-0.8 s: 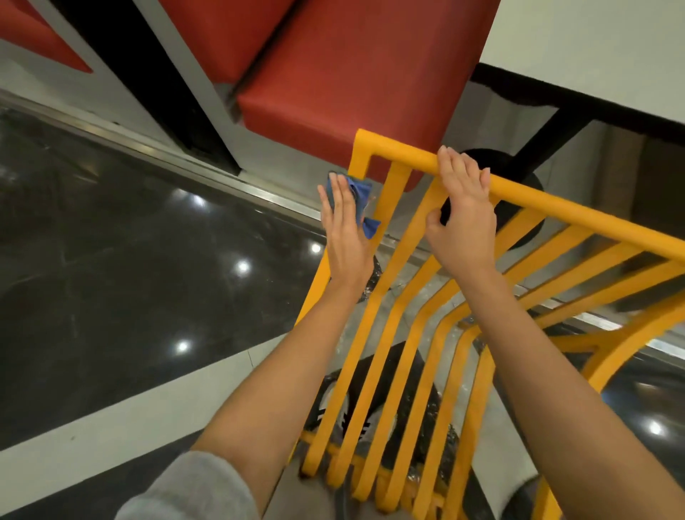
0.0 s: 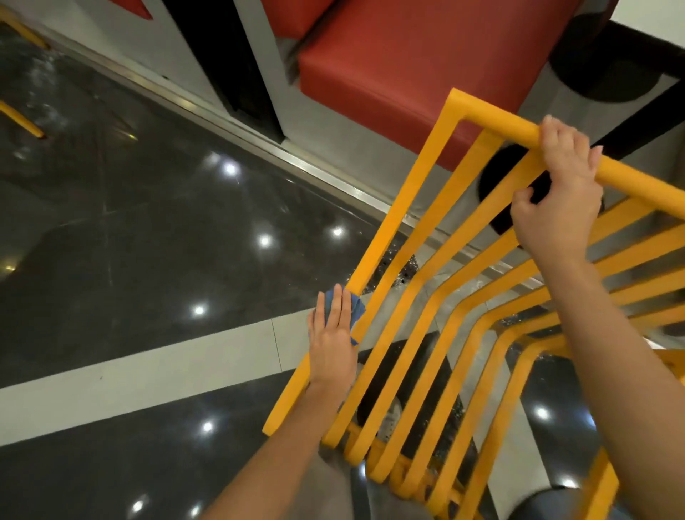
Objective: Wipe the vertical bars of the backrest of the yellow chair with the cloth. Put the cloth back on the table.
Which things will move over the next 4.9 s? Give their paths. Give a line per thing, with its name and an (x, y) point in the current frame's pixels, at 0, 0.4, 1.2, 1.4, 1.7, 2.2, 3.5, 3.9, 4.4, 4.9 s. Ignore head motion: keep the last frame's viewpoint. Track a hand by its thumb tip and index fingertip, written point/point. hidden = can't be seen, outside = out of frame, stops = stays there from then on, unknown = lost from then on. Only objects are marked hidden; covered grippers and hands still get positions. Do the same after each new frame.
blue cloth: (344, 312) (384, 245) (329, 320) (297, 378) (312, 348) (275, 410) (363, 420) (522, 478) outside outside
left hand: (348, 334)/(339, 285) (378, 261)/(372, 216) (336, 346)/(342, 300) (307, 415)/(305, 362) (326, 383)/(329, 333) (291, 428)/(292, 387) (361, 391)/(369, 373) (501, 459)/(518, 445) (562, 455)/(518, 462) outside
right hand: (540, 187)/(560, 116) (465, 222)/(460, 175) (370, 301)/(365, 258) (373, 304)/(361, 260) (371, 304)/(362, 260) (363, 308)/(361, 261) (382, 401)/(373, 392) outside/(524, 481) outside outside

